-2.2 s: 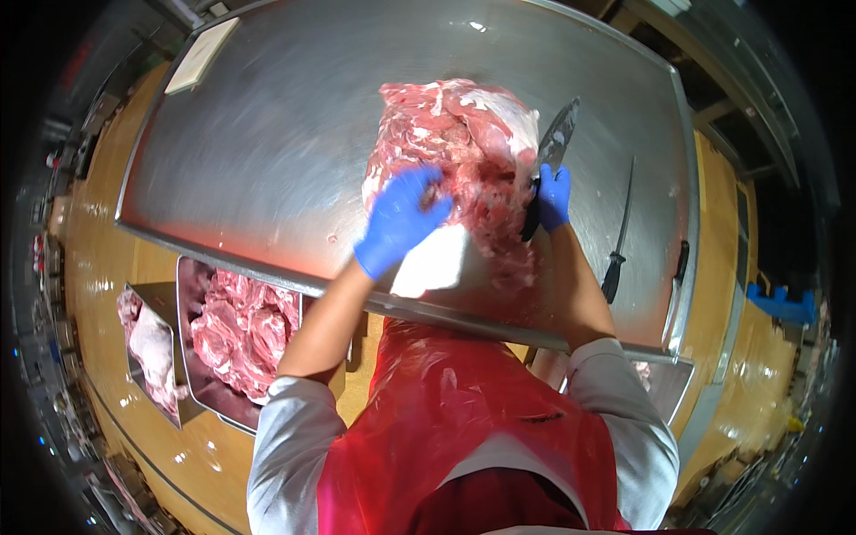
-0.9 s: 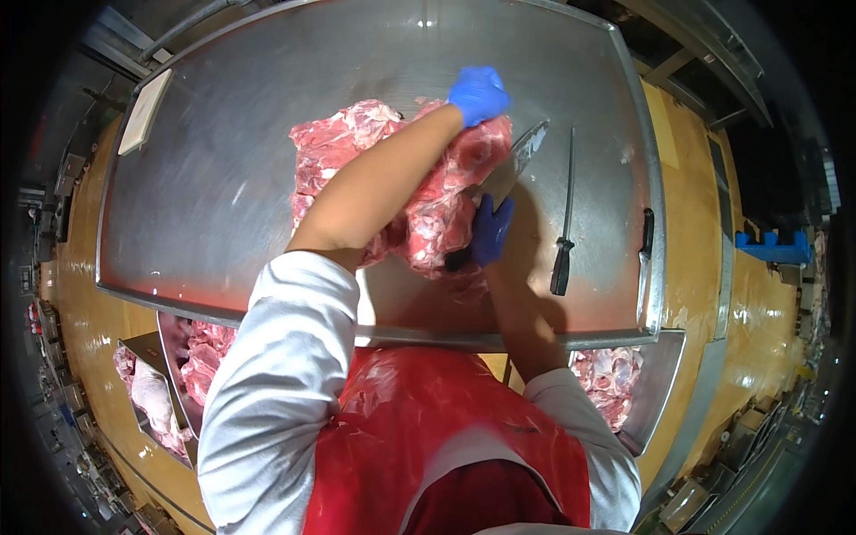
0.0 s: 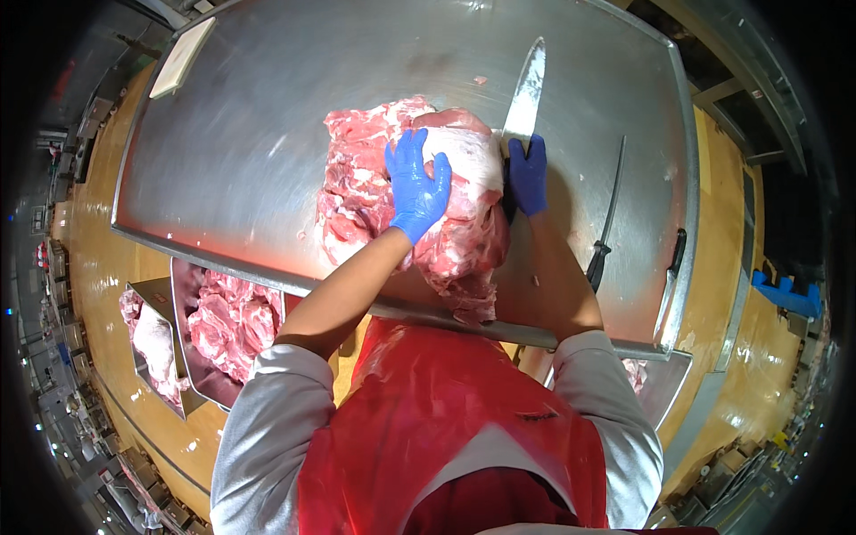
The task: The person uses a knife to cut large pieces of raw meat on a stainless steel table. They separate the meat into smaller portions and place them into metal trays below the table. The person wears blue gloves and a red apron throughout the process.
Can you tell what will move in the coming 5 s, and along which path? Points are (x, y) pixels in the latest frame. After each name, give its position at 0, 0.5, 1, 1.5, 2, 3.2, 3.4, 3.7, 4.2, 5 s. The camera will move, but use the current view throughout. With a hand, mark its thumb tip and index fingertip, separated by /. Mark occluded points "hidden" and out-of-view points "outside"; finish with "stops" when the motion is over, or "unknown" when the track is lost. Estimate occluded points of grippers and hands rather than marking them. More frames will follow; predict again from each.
large knife with black handle: (520, 123) (533, 164) (511, 167) (491, 209) (530, 289) (472, 277) (443, 136) (416, 168) (434, 261) (576, 298)
large slab of raw meat: (417, 198) (418, 193) (432, 194) (422, 198) (425, 192) (414, 174) (410, 185) (399, 189) (406, 188) (406, 188)
small strip of raw meat: hidden hidden hidden hidden hidden hidden hidden hidden (322, 142) (659, 397)
left hand: (448, 153)/(424, 125) (453, 125)/(442, 87) (470, 143)/(461, 134) (470, 135)/(460, 124) (430, 97)/(420, 90) (338, 131)/(334, 118) (393, 108)/(388, 89) (381, 122)/(382, 124) (317, 136)/(328, 137) (596, 370)/(598, 361)
right hand: (517, 138)/(521, 136) (532, 168)/(532, 168) (505, 171)/(504, 158) (484, 221)/(485, 173) (534, 300)/(534, 256) (483, 291)/(479, 236) (433, 143)/(436, 116) (406, 170)/(421, 130) (442, 294)/(441, 227) (552, 328)/(583, 310)

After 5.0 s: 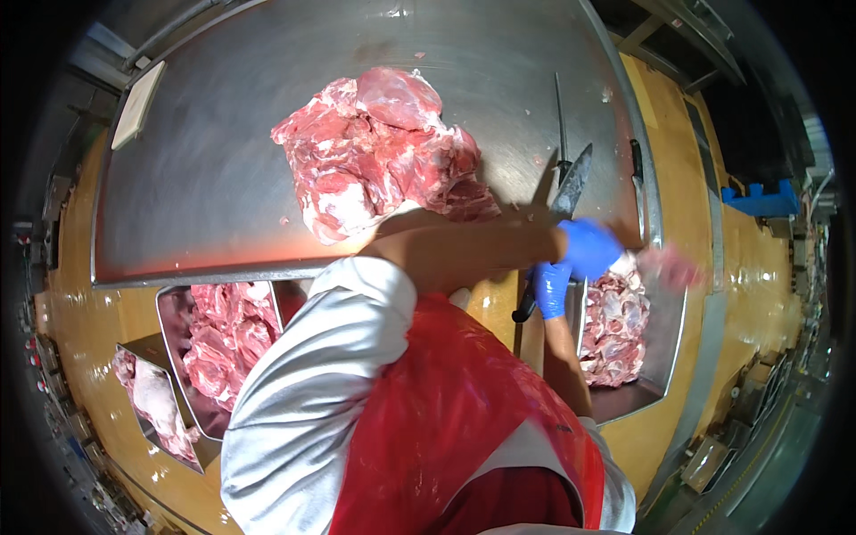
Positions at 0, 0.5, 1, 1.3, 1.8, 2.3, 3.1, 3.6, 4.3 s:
large knife with black handle: (558, 217) (434, 106) (414, 81) (402, 78) (428, 178) (435, 215) (397, 177) (485, 162) (422, 152)
large slab of raw meat: (379, 154) (378, 160) (392, 172) (383, 167) (375, 170) (370, 146) (374, 145) (357, 130) (341, 122)
left hand: (599, 263)/(598, 255) (353, 102)/(341, 82) (389, 99)/(385, 84) (343, 85)/(342, 87) (322, 106)/(317, 99) (381, 229)/(366, 185) (347, 206)/(335, 180) (314, 163)/(308, 137) (369, 174)/(359, 166)
right hand: (545, 250)/(567, 227) (436, 124)/(449, 93) (414, 87)/(430, 59) (403, 88)/(411, 54) (381, 152)/(400, 150) (388, 175)/(378, 135) (425, 229)/(414, 187) (493, 184)/(495, 171) (429, 158)/(434, 151)

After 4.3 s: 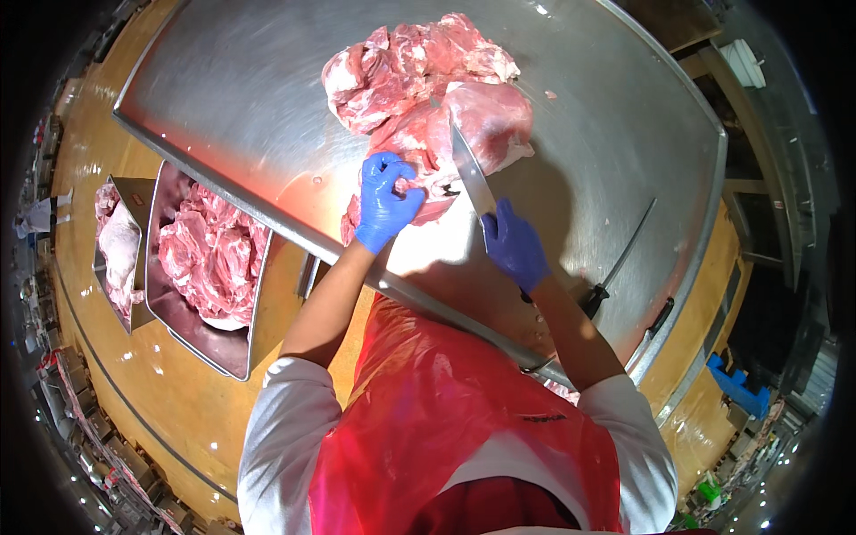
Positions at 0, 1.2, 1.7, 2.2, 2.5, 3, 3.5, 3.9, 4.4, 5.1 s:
large knife with black handle: (481, 198) (447, 189) (470, 258) (415, 193) (425, 245) (458, 164) (543, 276) (477, 187) (528, 201) (466, 195)
large slab of raw meat: (421, 107) (435, 110) (441, 107) (423, 107) (426, 115) (448, 118) (472, 149) (461, 113) (468, 123) (459, 122)
left hand: (417, 188)/(411, 176) (389, 203)/(406, 174) (354, 157)/(366, 124) (385, 168)/(387, 148) (377, 140)/(381, 122) (403, 178)/(419, 156) (459, 218)/(476, 196) (437, 177)/(454, 149) (413, 167)/(428, 132) (416, 166)/(429, 136)
right hand: (484, 209)/(494, 205) (457, 221)/(459, 212) (469, 277)/(479, 274) (413, 223)/(421, 214) (429, 272)/(437, 268) (446, 187)/(454, 189) (527, 271)/(533, 274) (456, 216)/(470, 209) (522, 221)/(528, 221) (469, 196)/(474, 193)

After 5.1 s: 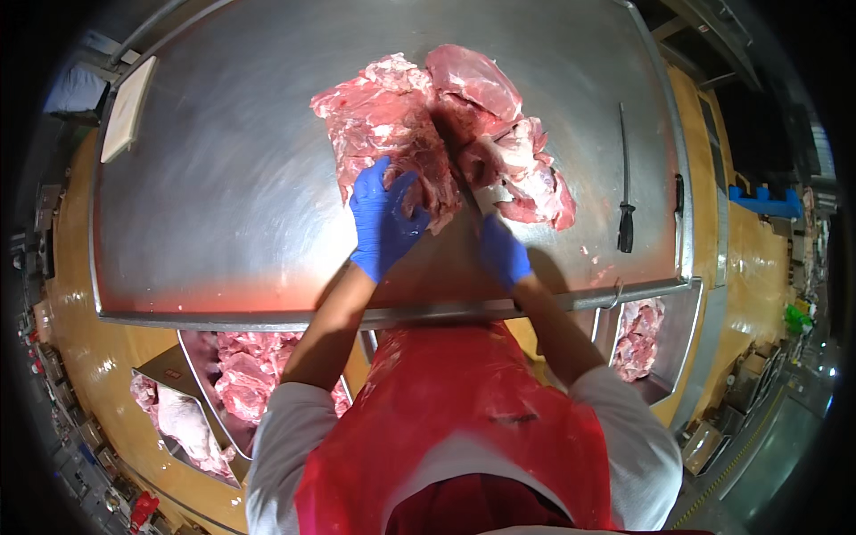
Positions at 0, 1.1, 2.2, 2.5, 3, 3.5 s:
large knife with black handle: (472, 203) (466, 230) (382, 80) (454, 78) (531, 126) (586, 129)
large slab of raw meat: (421, 136) (391, 151) (377, 202) (362, 217) (301, 214) (301, 214)
rounded cut of raw meat with fatty flap: hidden hidden (415, 45) (415, 45) (491, 88) (557, 121)
left hand: (422, 207)/(418, 174) (381, 211)/(375, 210) (356, 177)/(336, 145) (330, 142)/(313, 119) (464, 40)/(461, 34) (492, 175)/(484, 154)
right hand: (475, 203)/(477, 197) (473, 225)/(468, 251) (380, 74)/(384, 96) (458, 82)/(458, 99) (527, 132)/(520, 139) (578, 137)/(576, 144)

